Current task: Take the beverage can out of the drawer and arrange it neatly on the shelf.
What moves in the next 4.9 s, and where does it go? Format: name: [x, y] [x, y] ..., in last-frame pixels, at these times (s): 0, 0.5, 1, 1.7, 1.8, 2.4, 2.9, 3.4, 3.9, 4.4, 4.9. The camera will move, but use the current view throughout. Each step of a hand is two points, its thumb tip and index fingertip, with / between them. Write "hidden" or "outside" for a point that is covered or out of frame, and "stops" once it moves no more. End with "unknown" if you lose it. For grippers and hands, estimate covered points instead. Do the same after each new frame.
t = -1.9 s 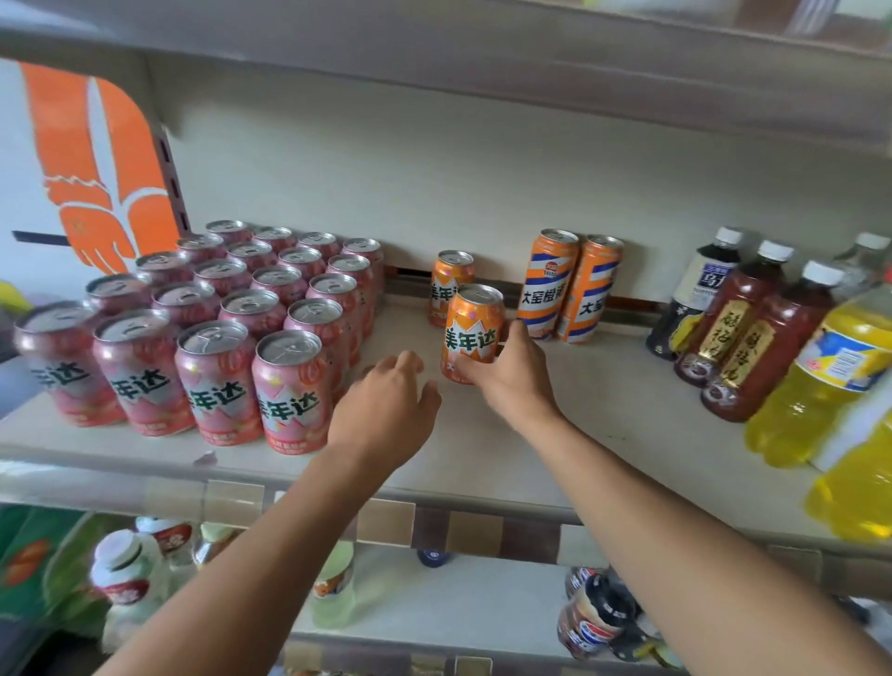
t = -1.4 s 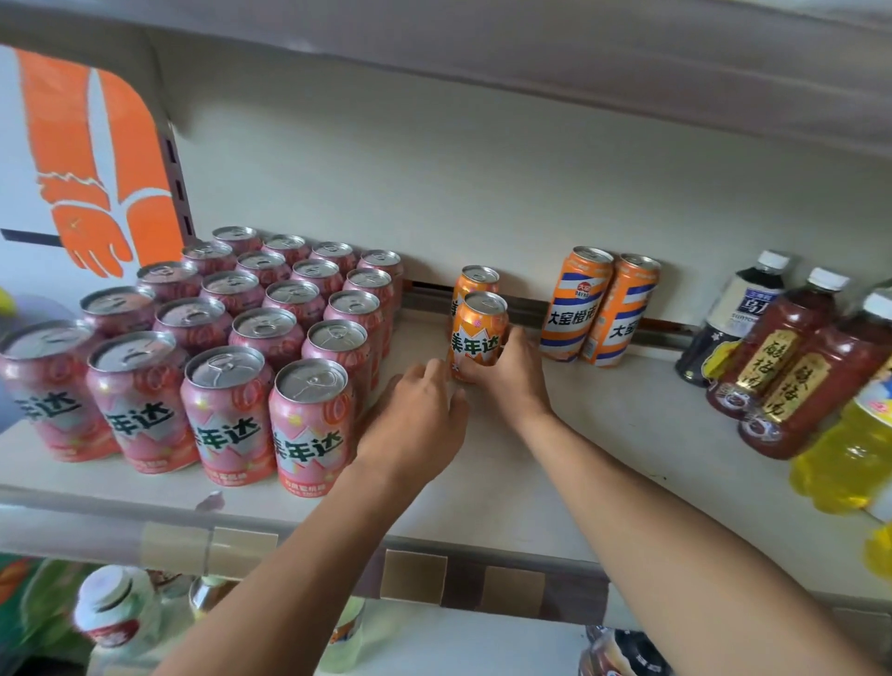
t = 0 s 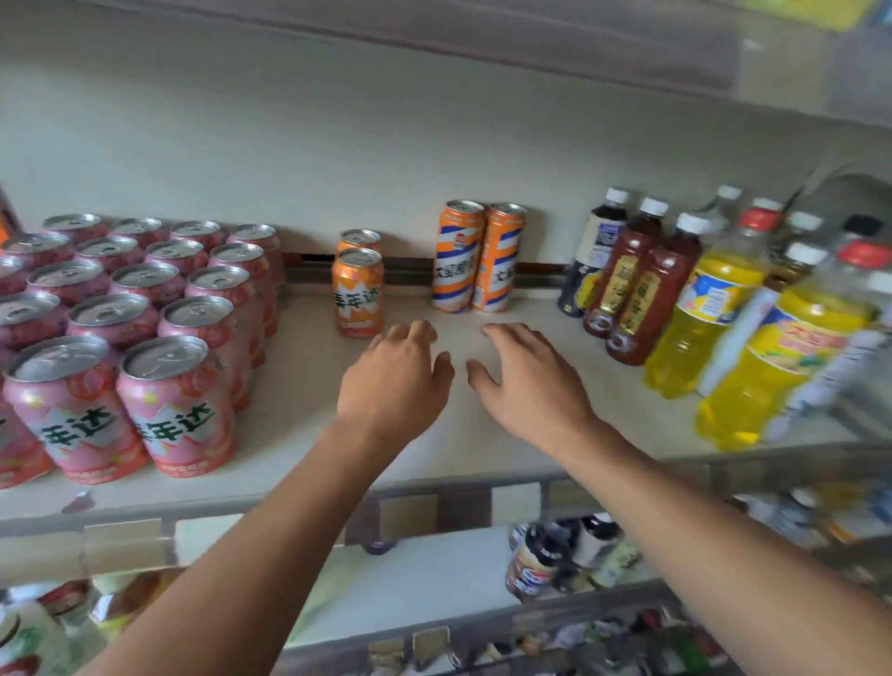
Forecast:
short orange Mirinda can: hidden outside outside outside outside outside outside outside [594, 512] [370, 349] [355, 328]
left hand: [454, 347]/[439, 328] [812, 548]/[784, 514] outside outside outside outside outside outside [593, 494]/[562, 427] [336, 414]/[325, 391] [335, 403]/[327, 387]
right hand: [476, 359]/[490, 318] [819, 578]/[829, 525] outside outside outside outside outside outside [546, 540]/[576, 447] [344, 368]/[391, 331] [341, 354]/[378, 326]

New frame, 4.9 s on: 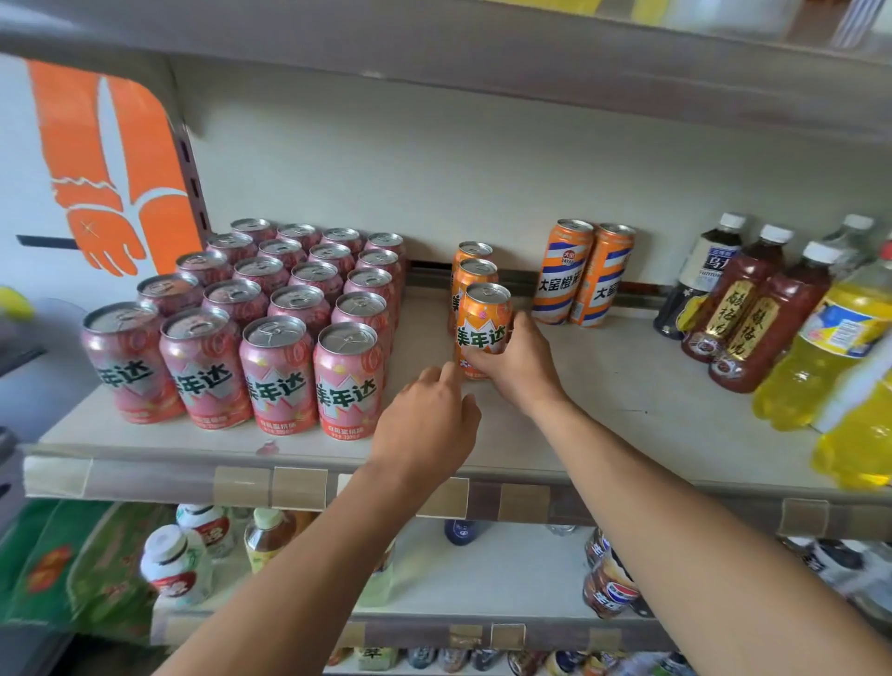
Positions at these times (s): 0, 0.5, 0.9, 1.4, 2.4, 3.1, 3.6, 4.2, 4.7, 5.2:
short orange Mirinda can: [482, 329] [479, 324] [479, 320] [476, 306] stops
short orange Mirinda can: outside outside outside outside outside outside outside outside outside [519, 397]
left hand: [467, 392]/[457, 378] [461, 378]/[454, 365] [463, 379]/[457, 365] [583, 402]/[582, 378] outside outside outside outside outside [480, 377]/[477, 365]
right hand: [462, 351]/[494, 330] [460, 345]/[491, 324] [461, 346]/[492, 326] [616, 420]/[628, 384] outside outside outside outside outside [489, 423]/[519, 375]

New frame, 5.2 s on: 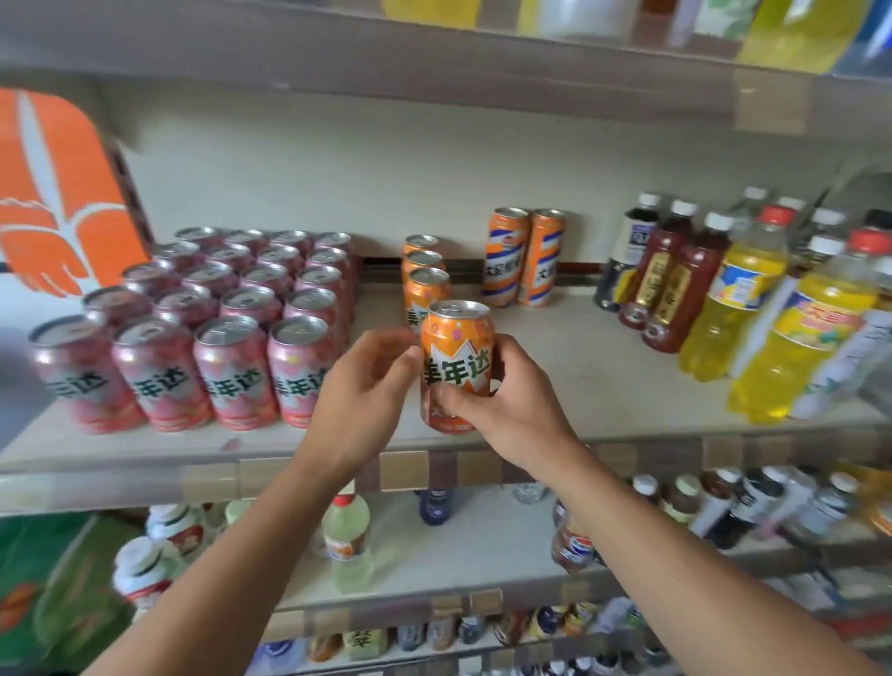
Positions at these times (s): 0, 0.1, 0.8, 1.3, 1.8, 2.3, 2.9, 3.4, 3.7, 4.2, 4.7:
short orange Mirinda can: [457, 365] [440, 352] [431, 331] [432, 332] [430, 320] stops
left hand: [420, 350]/[419, 341] [402, 362]/[402, 359] [409, 362]/[404, 356] [406, 362]/[403, 355] [510, 342]/[504, 325] [837, 444]/[829, 422] outside outside outside outside outside
right hand: [433, 392]/[459, 348] [418, 377]/[450, 335] [417, 358]/[442, 315] [416, 357]/[445, 317] [531, 355]/[554, 312] [835, 476]/[871, 425] outside outside outside outside outside

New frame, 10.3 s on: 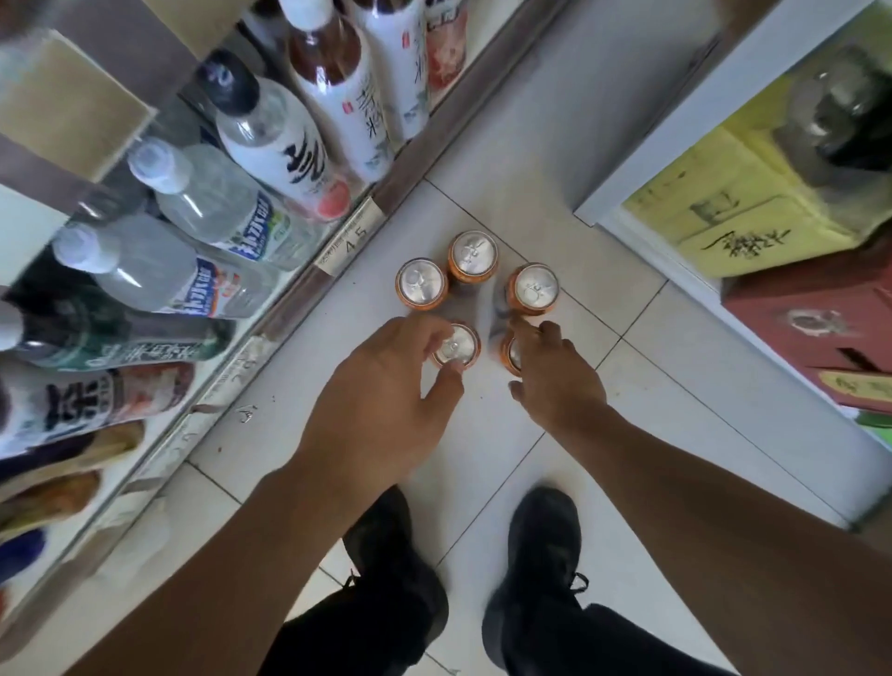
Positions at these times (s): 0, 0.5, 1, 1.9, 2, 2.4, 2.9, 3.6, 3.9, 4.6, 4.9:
tall orange can with blue stripes: [516, 351] [827, 425] hidden hidden hidden hidden hidden hidden hidden hidden hidden
left hand: [455, 359]/[449, 339] [569, 439]/[539, 344] unknown
right hand: [517, 380]/[517, 317] [717, 480]/[731, 276] unknown

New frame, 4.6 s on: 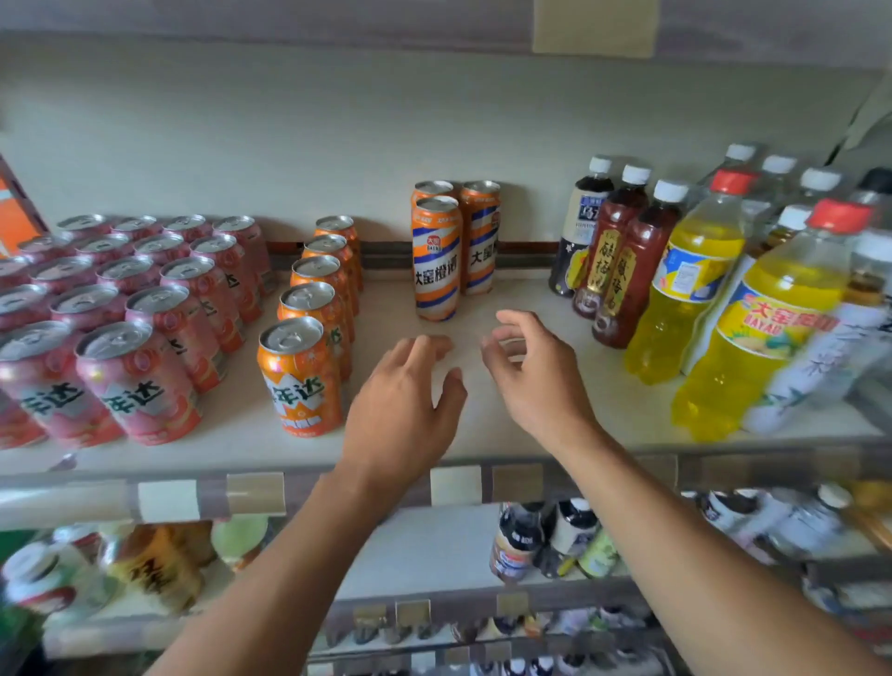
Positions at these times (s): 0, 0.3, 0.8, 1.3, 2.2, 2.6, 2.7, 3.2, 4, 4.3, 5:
tall orange can with blue stripes: outside outside outside outside outside outside outside [498, 607] [484, 354] [514, 294] [489, 259]
left hand: [456, 376]/[449, 352] [501, 500]/[503, 463] outside outside outside outside outside outside/[514, 560] [491, 438]/[468, 347] [474, 356]/[457, 322] [463, 325]/[452, 301]
right hand: [486, 343]/[498, 317] [547, 477]/[552, 440] outside outside outside outside outside [562, 610]/[591, 517] [442, 400]/[491, 348] [487, 324]/[524, 288] [470, 286]/[496, 265]

